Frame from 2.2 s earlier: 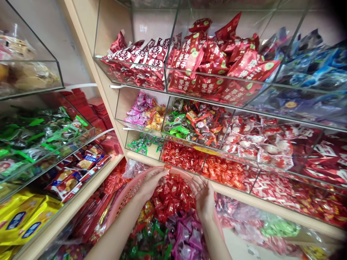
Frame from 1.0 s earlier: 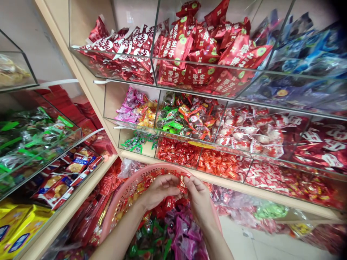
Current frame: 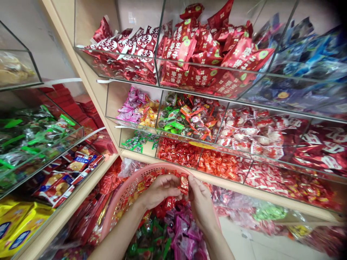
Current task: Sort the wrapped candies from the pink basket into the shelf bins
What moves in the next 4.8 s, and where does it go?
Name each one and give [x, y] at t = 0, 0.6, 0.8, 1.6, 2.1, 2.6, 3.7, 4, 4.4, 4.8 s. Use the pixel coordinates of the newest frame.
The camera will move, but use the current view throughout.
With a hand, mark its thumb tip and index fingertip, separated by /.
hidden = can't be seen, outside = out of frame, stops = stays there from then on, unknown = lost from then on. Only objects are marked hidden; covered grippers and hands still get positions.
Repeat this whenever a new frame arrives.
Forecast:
small red wrapped candy: [184, 184] [179, 179] [168, 173] hidden hidden hidden hidden hidden hidden hidden
left hand: [181, 193]/[182, 186] [173, 176]/[175, 179] [165, 171]/[166, 175] [143, 162]/[143, 158] [145, 165]/[143, 168] stops
right hand: [190, 178]/[190, 192] [186, 179]/[184, 177] [189, 179]/[188, 176] [189, 180]/[187, 178] [181, 160]/[184, 154] [175, 159]/[185, 155] [169, 160]/[182, 154] [170, 162]/[182, 154] [170, 161]/[179, 159] [172, 159]/[177, 160]

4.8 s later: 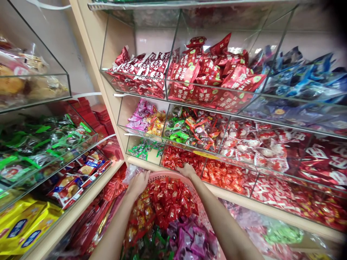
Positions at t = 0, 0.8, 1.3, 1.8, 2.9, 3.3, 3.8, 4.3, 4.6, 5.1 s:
first handful of red wrapped candies: [183, 165] [190, 163] [189, 166] [193, 195] [190, 209] [186, 212] [186, 204] [182, 203] hidden hidden
right hand: [176, 168]/[181, 169] [187, 157]/[187, 158] [187, 156]/[189, 159] [186, 193]/[186, 193] [185, 211]/[189, 215] [186, 214]/[189, 219] [187, 202]/[183, 195] [182, 202]/[179, 195] [179, 170]/[180, 163] [170, 166]/[177, 156]

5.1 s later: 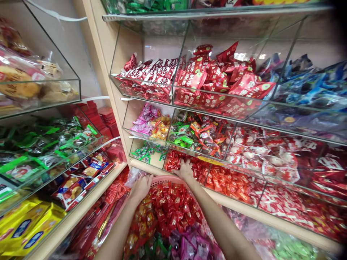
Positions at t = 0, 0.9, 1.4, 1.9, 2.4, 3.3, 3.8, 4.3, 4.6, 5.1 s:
pink plastic basket: [170, 227] [170, 227] [171, 228] [171, 229] [171, 231] [172, 234] stops
second handful of red wrapped candies: hidden [184, 166] [193, 168] [193, 169] [192, 173] [200, 213] [204, 211] [201, 208] [200, 200] [205, 204]
right hand: [173, 170]/[181, 160] [180, 165]/[183, 163] [196, 159]/[194, 161] [197, 160]/[193, 161] [192, 164]/[187, 164] [192, 202]/[188, 207] [200, 199]/[196, 197] [196, 195]/[194, 192] [192, 192]/[192, 188] [200, 200]/[199, 200]

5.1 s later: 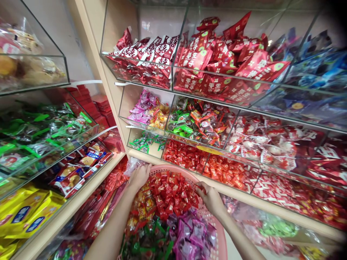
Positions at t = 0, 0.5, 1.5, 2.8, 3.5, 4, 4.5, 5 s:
second handful of red wrapped candies: [202, 191] [208, 193] [204, 183] [201, 182] [193, 180] [192, 180] hidden hidden
right hand: [197, 187]/[195, 187] [205, 178]/[202, 177] [200, 182]/[200, 179] [196, 183]/[196, 179] [191, 181]/[193, 180] [193, 180]/[193, 180] [188, 174]/[189, 172] [172, 162]/[180, 150]

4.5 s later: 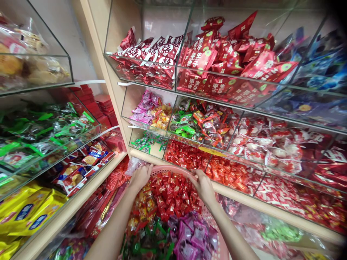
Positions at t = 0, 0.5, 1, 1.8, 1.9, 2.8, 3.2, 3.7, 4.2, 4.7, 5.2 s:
third handful of red wrapped candies: hidden hidden [183, 157] [188, 160] [191, 159] [191, 179] [190, 192] [190, 189] [196, 194] [198, 188] [193, 185]
right hand: [190, 174]/[190, 173] [174, 162]/[182, 151] [175, 162]/[180, 156] [188, 151]/[188, 151] [193, 150]/[190, 151] unknown

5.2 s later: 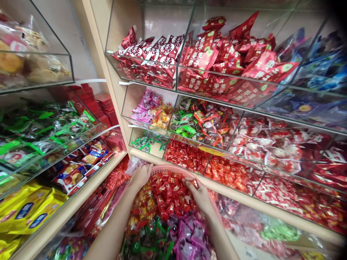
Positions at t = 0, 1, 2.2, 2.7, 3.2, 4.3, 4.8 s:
third handful of red wrapped candies: [194, 184] [195, 187] [198, 185] [197, 187] [197, 181] [191, 180] [187, 176]
right hand: [188, 181]/[186, 179] [191, 184]/[192, 181] [200, 172]/[194, 174] [197, 178]/[195, 175] [191, 177]/[191, 175] [190, 180]/[192, 167] [181, 173]/[184, 177]

